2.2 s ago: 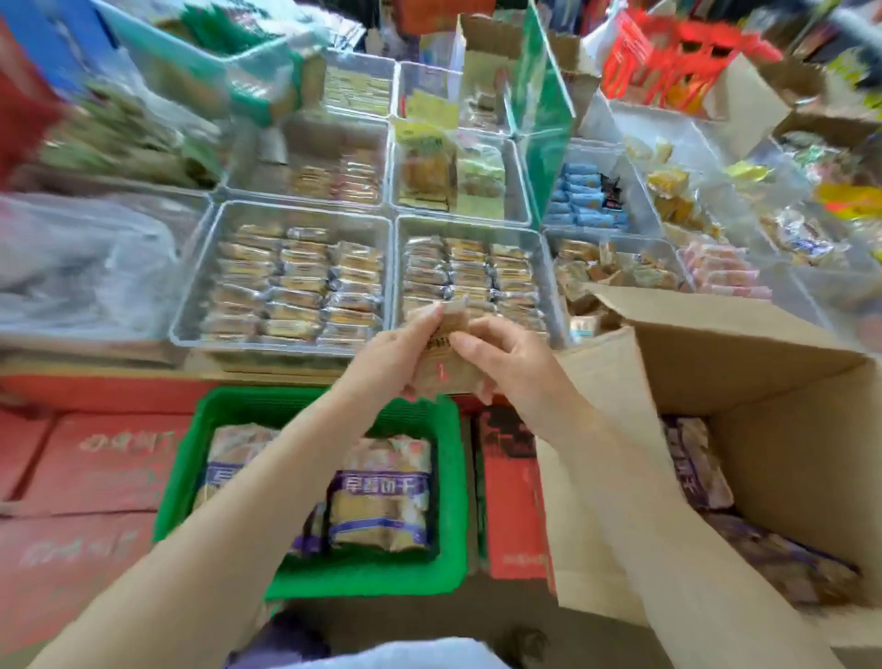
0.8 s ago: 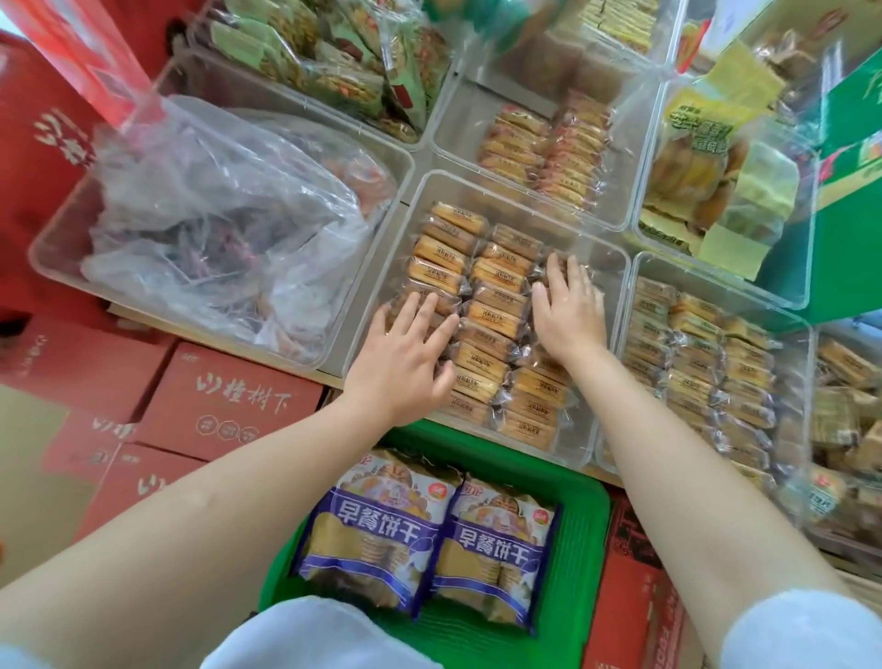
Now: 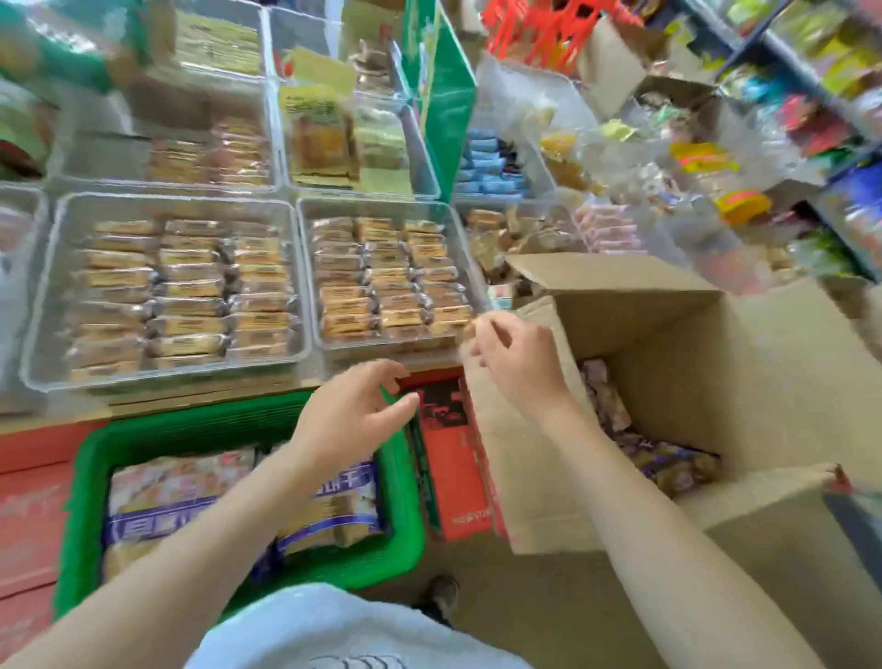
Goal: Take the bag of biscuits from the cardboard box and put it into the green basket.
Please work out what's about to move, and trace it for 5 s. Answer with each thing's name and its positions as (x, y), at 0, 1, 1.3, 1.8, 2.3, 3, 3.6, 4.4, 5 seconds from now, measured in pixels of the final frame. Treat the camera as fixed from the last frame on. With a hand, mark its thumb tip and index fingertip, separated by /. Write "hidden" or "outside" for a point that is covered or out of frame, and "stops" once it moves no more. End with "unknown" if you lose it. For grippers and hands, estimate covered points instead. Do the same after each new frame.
purple and gold biscuit bag: (667, 463) (685, 449) (669, 459) (826, 296) (427, 402) (363, 493) (325, 493) (385, 489) (385, 489)
purple and gold biscuit bag: hidden (595, 422) (595, 422) (595, 422) (595, 422) (595, 422) (595, 422) (595, 422) (543, 415)
open brown cardboard box: (668, 400) (671, 410) (684, 421) (703, 441) (703, 441) (703, 441) (703, 441) (660, 418) (641, 408)
left hand: (412, 390)/(401, 367) (638, 427)/(604, 363) (624, 424)/(591, 358) (803, 372)/(700, 308) (406, 409)/(396, 398) (221, 577)/(204, 517) (230, 539)/(235, 526) (604, 366)/(557, 319) (585, 366)/(551, 321)
right hand: (474, 321)/(461, 342) (643, 465)/(618, 441) (653, 446)/(651, 422) (804, 350)/(794, 309) (510, 348)/(500, 320) (365, 501)/(383, 482) (368, 470)/(366, 475) (599, 369)/(586, 377) (530, 391)/(550, 399)

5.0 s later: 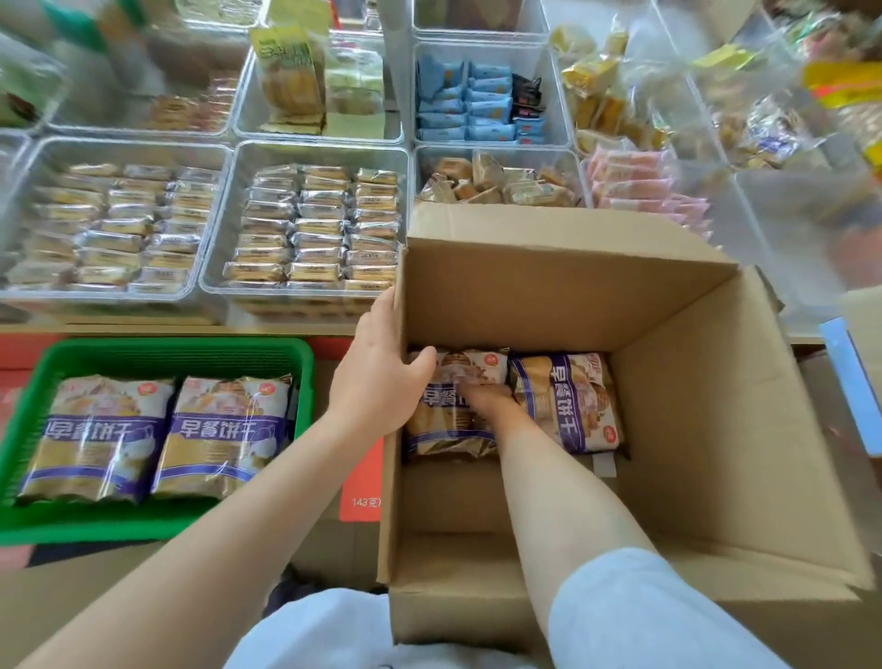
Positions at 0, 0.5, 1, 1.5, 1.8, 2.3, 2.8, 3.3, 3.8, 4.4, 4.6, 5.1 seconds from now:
purple and gold biscuit bag: (452, 403) (457, 399) (518, 354) (260, 291) (134, 393) (116, 445) (84, 440) (86, 428) stops
purple and gold biscuit bag: (568, 401) (568, 401) (568, 401) (568, 401) (568, 401) (568, 401) (568, 401) (568, 401) (560, 404) (580, 373) (587, 360) (242, 329)
open brown cardboard box: (606, 421) (601, 422) (598, 411) (607, 417) (607, 417) (607, 417) (607, 417) (596, 437) (577, 445) (561, 422) (563, 425) (621, 419)
left hand: (429, 340)/(393, 276) (431, 336)/(392, 277) (447, 338)/(401, 284) (199, 285)/(215, 263) (47, 370)/(82, 364) (33, 420)/(29, 418) (46, 378)/(57, 359) (413, 323)/(429, 318) (490, 327)/(478, 326) (497, 332)/(481, 332) (510, 329)/(498, 301) (185, 303)/(249, 293)
right hand: (452, 374)/(498, 390) (458, 374)/(490, 383) (508, 340)/(520, 318) (308, 232)/(303, 252) (108, 358)/(116, 370) (65, 426)/(105, 421) (102, 367)/(110, 365) (562, 311)/(549, 298) (583, 403)/(573, 419) (583, 336)/(584, 365) (599, 311)/(587, 335) (249, 294)/(269, 287)

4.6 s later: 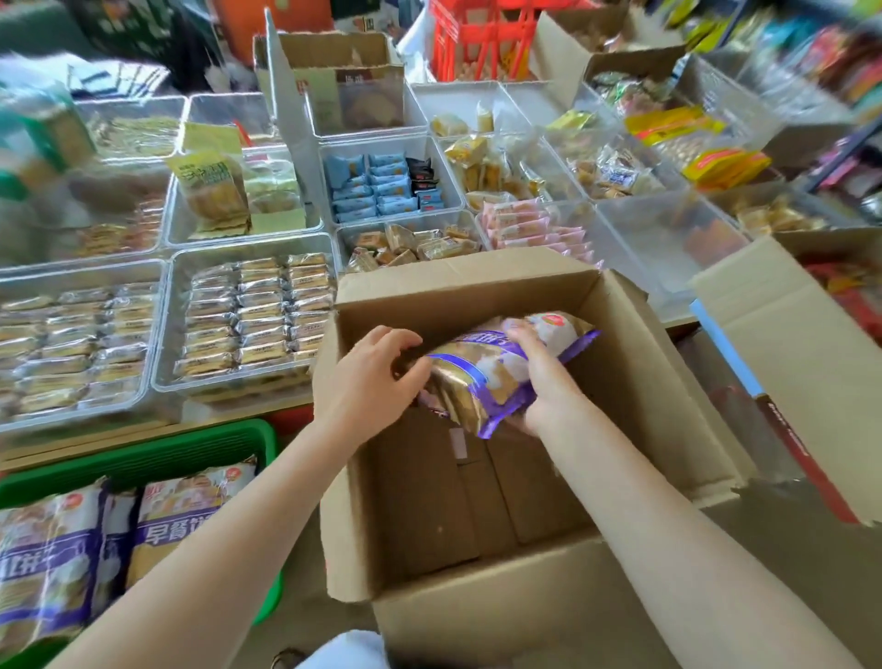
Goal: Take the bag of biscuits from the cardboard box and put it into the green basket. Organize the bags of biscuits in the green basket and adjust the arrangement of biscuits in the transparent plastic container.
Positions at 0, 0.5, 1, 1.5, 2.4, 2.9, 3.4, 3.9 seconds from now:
purple and gold biscuit bag: (503, 368) (192, 401) (11, 531) (153, 545) (176, 530) stops
open brown cardboard box: (524, 441) (561, 427) stops
left hand: (433, 356)/(421, 337) (159, 386)/(209, 373) outside/(5, 490) (116, 530)/(117, 525) (121, 548)/(120, 512) outside outside outside/(1, 661)
right hand: (499, 328)/(501, 349) (214, 362)/(228, 357) (26, 502)/(76, 482) (170, 518)/(203, 509) (212, 518)/(251, 488) (36, 574)/(80, 525) (10, 591)/(26, 603) (23, 606)/(49, 632)

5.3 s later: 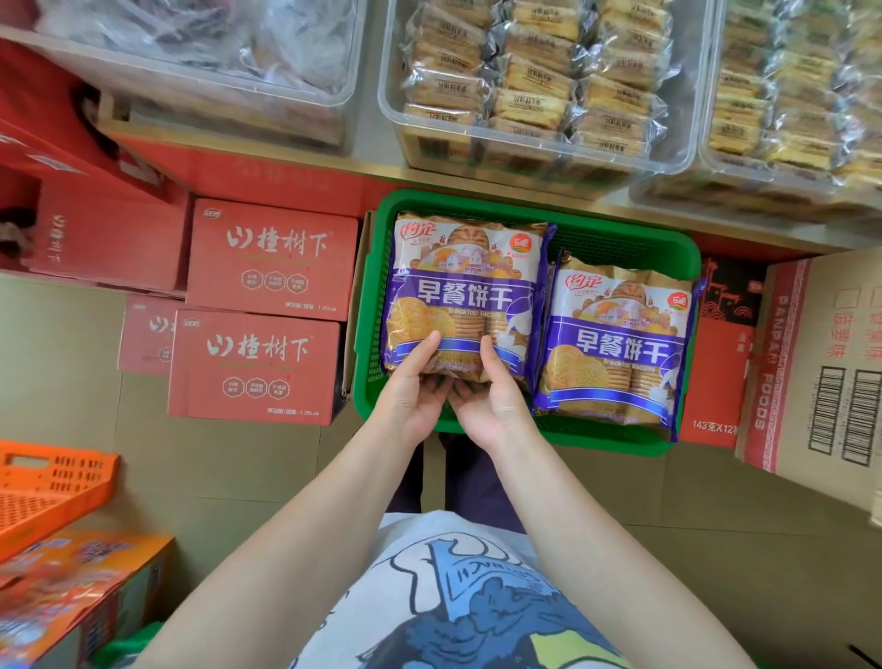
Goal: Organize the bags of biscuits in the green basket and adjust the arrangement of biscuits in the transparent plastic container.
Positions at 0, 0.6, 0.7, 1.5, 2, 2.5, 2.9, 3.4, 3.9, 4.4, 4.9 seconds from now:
purple and gold biscuit bag: (615, 345) (615, 345) (615, 345) (615, 345) (614, 344) (613, 321) (612, 319) (604, 312) (604, 312) (604, 312) (597, 320)
left hand: (446, 338)/(437, 335) (426, 368)/(433, 388) (413, 347)/(399, 345) (517, 365)/(489, 384) (596, 384)/(576, 380) (602, 356)/(578, 353) (590, 361)/(583, 367) (543, 331)/(514, 272) (569, 351)/(510, 273) (531, 329)/(506, 270) (552, 339)/(506, 273)
right hand: (473, 337)/(469, 339) (502, 346)/(499, 349) (484, 330)/(512, 284) (606, 413)/(592, 413) (661, 365)/(612, 368) (651, 352)/(605, 358) (625, 386)/(597, 405) (636, 308)/(652, 257) (605, 319)/(624, 271) (632, 310)/(672, 274) (625, 311)/(651, 302)

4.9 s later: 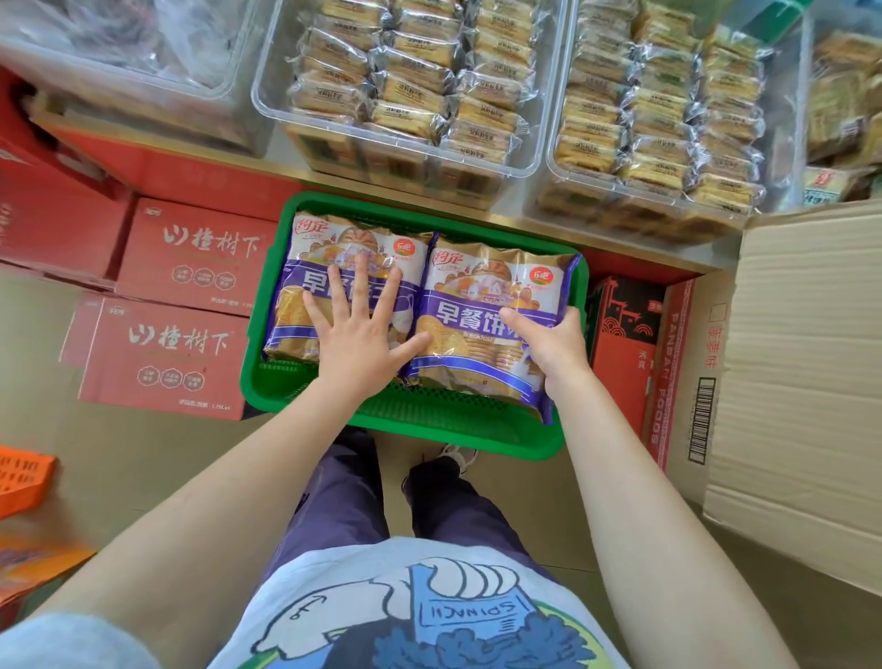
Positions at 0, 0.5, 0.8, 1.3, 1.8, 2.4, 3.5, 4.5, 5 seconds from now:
left hand: (428, 330)/(390, 266) (429, 327)/(391, 265) (440, 330)/(388, 259) (439, 325)/(389, 261) (383, 315)/(374, 270) (347, 60)/(338, 91) (356, 80)/(361, 81) (414, 116)/(417, 112) (457, 135)/(435, 143)
right hand: (502, 308)/(538, 306) (496, 309)/(510, 303) (489, 311)/(523, 305) (443, 314)/(460, 271) (434, 321)/(457, 276) (501, 110)/(490, 144) (426, 115)/(449, 95) (429, 110)/(447, 97) (496, 146)/(516, 151)

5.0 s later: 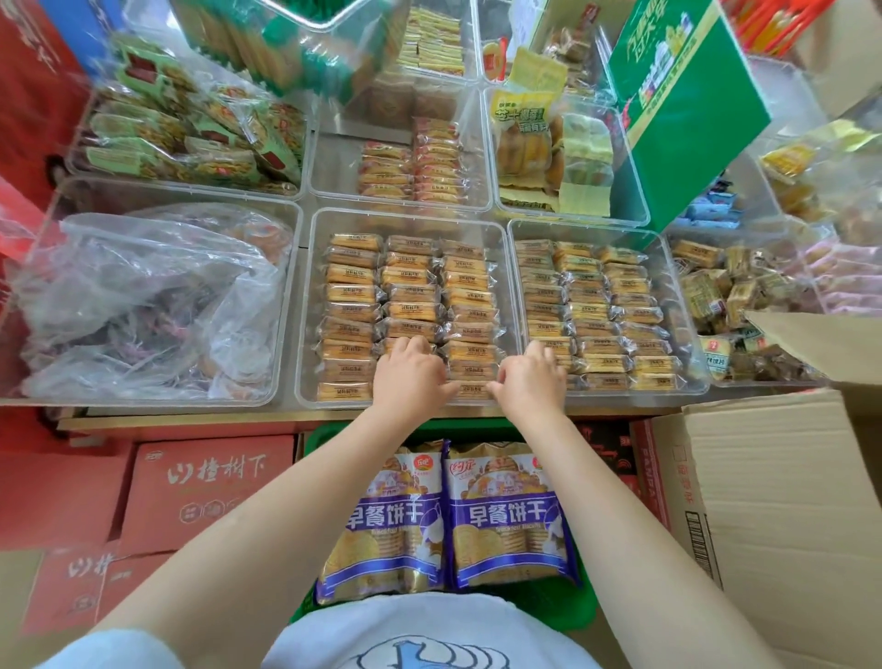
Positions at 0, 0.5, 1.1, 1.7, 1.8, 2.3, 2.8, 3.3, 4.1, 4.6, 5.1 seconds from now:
left hand: (458, 381)/(438, 383) (452, 381)/(444, 381) (461, 367)/(439, 364) (459, 360)/(448, 362) (459, 360)/(449, 361) (450, 341)/(436, 341) (457, 344)/(444, 346) (455, 318)/(437, 316) (450, 327)/(443, 325) (487, 341)/(487, 306) (428, 299)/(415, 264)
right hand: (488, 379)/(502, 377) (506, 373)/(512, 369) (504, 367)/(516, 354) (505, 373)/(512, 374) (506, 372)/(510, 372) (500, 349)/(504, 344) (513, 352)/(512, 347) (502, 327)/(505, 325) (502, 337)/(498, 337) (497, 337)/(495, 309) (436, 289)/(441, 257)

